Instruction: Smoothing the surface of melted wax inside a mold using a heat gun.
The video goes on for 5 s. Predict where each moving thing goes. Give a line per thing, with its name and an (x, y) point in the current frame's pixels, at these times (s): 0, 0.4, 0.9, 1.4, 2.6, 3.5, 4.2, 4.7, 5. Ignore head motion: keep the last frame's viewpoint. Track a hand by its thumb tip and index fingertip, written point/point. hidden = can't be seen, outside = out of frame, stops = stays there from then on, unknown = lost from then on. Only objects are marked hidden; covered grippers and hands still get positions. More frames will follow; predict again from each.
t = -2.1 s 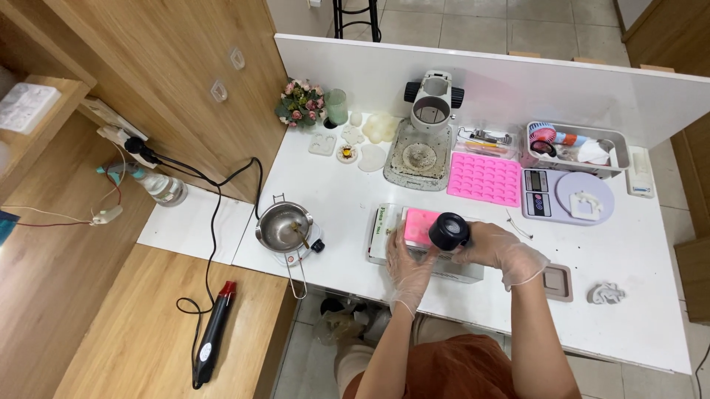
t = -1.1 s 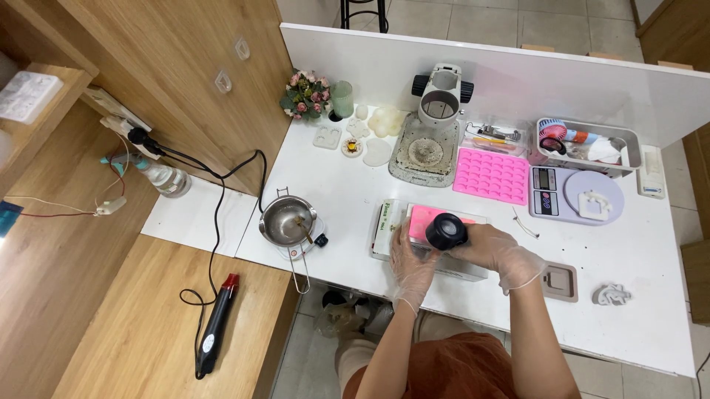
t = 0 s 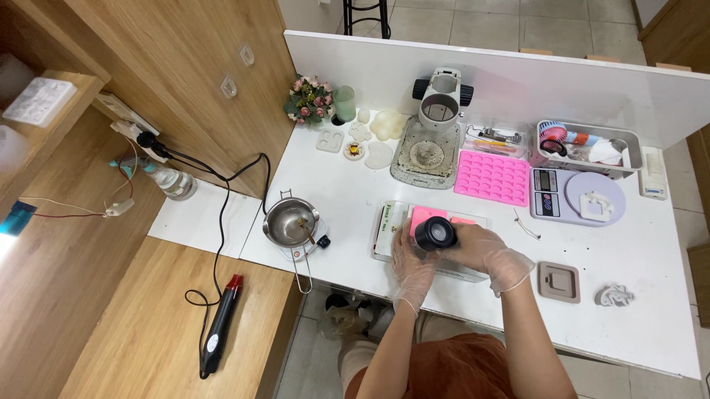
black handheld fan: (438, 234) (435, 233) (431, 217) (435, 235) (441, 228) (427, 214) (434, 225) (437, 232) (436, 238)
right hand: (437, 256)/(447, 236) (434, 257)/(444, 237) (433, 236)/(440, 212) (434, 259)/(440, 240) (435, 252)/(445, 233) (431, 233)/(435, 212) (436, 248)/(444, 227) (434, 251)/(440, 230) (433, 264)/(449, 248)

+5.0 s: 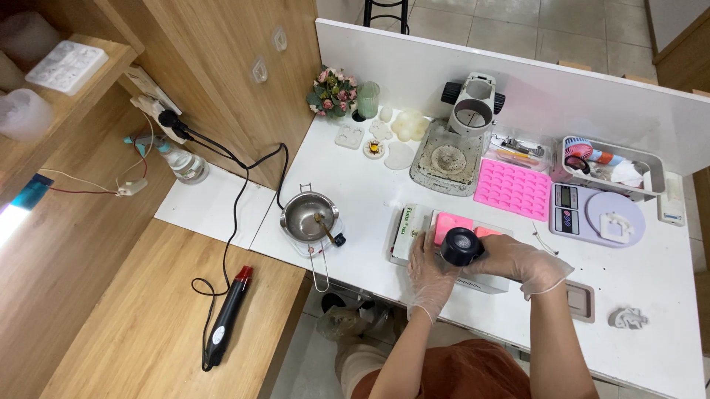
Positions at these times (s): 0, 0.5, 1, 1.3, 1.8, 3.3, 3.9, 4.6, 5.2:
right hand: (461, 273)/(475, 258) (464, 261)/(475, 240) (463, 261)/(473, 241) (462, 261)/(470, 242) (462, 262)/(467, 242) (459, 260)/(473, 246) (461, 262)/(464, 243) (472, 265)/(472, 247) (473, 263)/(474, 245)

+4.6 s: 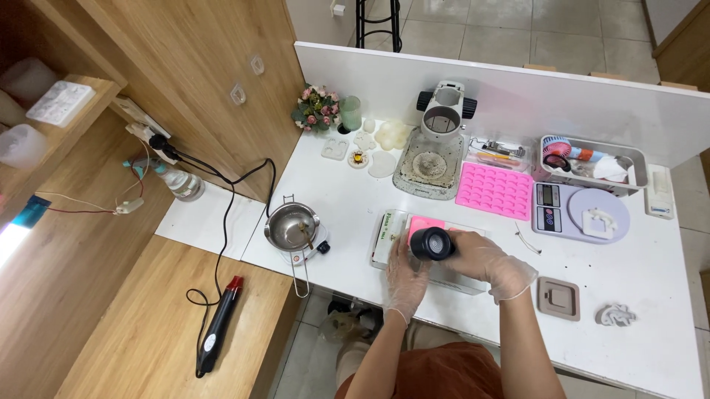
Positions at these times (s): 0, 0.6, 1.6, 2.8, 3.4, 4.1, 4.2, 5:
right hand: (438, 262)/(442, 244) (439, 260)/(443, 242) (439, 261)/(443, 239) (431, 255)/(436, 234) (429, 258)/(438, 237) stops

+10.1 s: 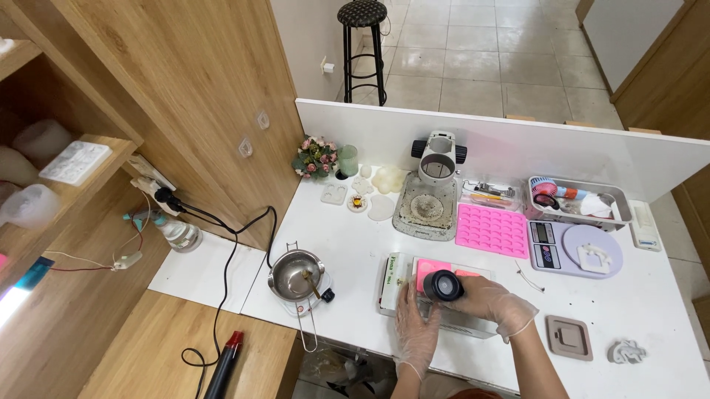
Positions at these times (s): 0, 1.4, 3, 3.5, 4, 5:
black handheld fan: (446, 287) (454, 306) (467, 308) (458, 272) (448, 280) (444, 296)
right hand: (440, 304)/(448, 287) (439, 312)/(440, 324) (453, 311)/(447, 308) (442, 280)/(442, 280) (436, 285)/(438, 289) (428, 293)/(426, 299)

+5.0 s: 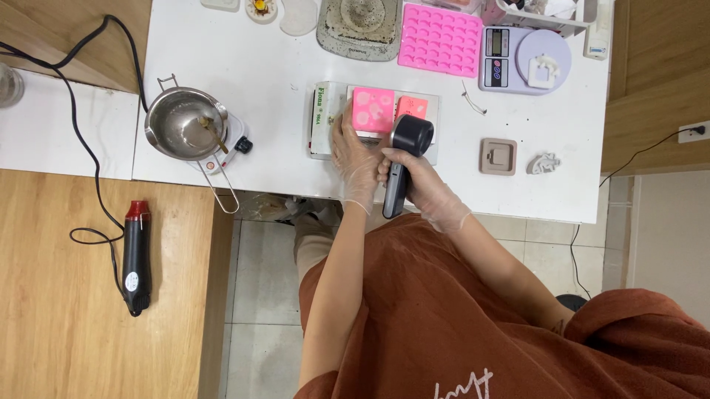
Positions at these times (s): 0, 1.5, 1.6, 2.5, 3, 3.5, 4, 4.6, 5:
black handheld fan: (405, 152) (383, 149) (383, 148) (385, 156) (406, 158) (410, 155) (406, 158) stops
left hand: (398, 137)/(347, 103) (388, 142)/(349, 106) (390, 142)/(350, 105) (376, 147)/(356, 108) (406, 137)/(353, 108) (399, 141)/(353, 109) (395, 147)/(357, 111) (394, 153)/(356, 113) (393, 154)/(356, 112)
right hand: (387, 150)/(383, 156) (369, 159)/(380, 157) (369, 160)/(380, 158) (372, 167)/(380, 163) (402, 169)/(412, 153) (418, 166)/(410, 140) (411, 166)/(405, 143) (414, 159)/(404, 141) (413, 159)/(403, 141)

